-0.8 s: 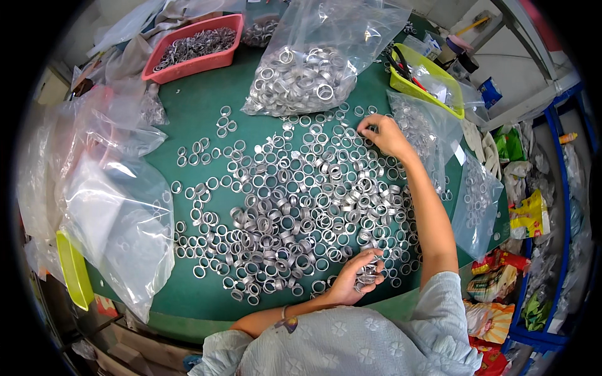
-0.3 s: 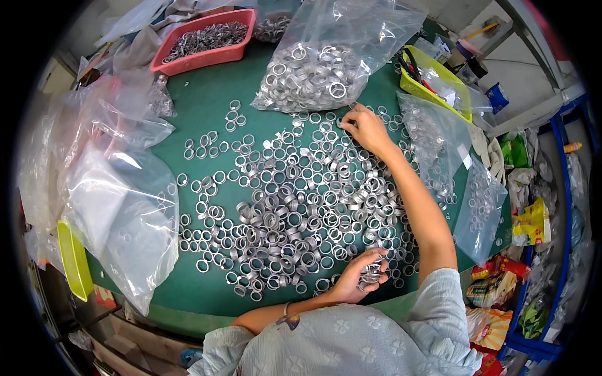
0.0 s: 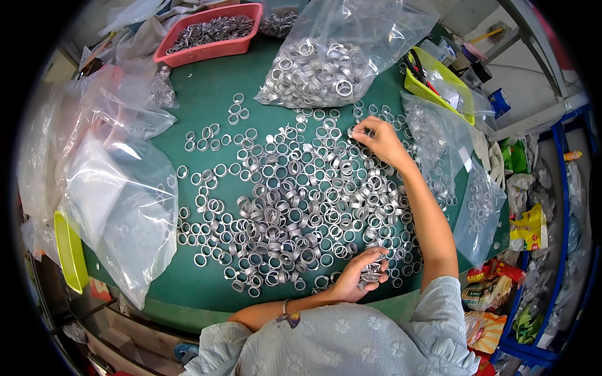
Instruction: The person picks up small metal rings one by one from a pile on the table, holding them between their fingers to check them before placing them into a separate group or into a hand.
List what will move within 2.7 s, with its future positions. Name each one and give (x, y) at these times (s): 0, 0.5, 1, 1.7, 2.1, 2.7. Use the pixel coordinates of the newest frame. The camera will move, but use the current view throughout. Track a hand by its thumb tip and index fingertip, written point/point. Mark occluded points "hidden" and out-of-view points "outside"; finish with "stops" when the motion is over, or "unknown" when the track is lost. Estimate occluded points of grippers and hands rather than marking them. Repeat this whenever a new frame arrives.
handful of metal rings: (371, 273) (372, 272) (373, 272) (381, 285) (296, 301) (186, 276)
small metal ring: (353, 133) (331, 154) (333, 183) (382, 231) (314, 289) (301, 303)
left hand: (375, 254)/(386, 252) (376, 253)/(387, 252) (377, 253)/(388, 252) (393, 269)/(397, 273) (315, 301)/(317, 293) (193, 274)/(190, 273)
right hand: (355, 137)/(356, 133) (331, 157)/(331, 153) (336, 178)/(332, 182) (386, 233)/(383, 231) (320, 288)/(318, 284) (283, 306)/(280, 304)

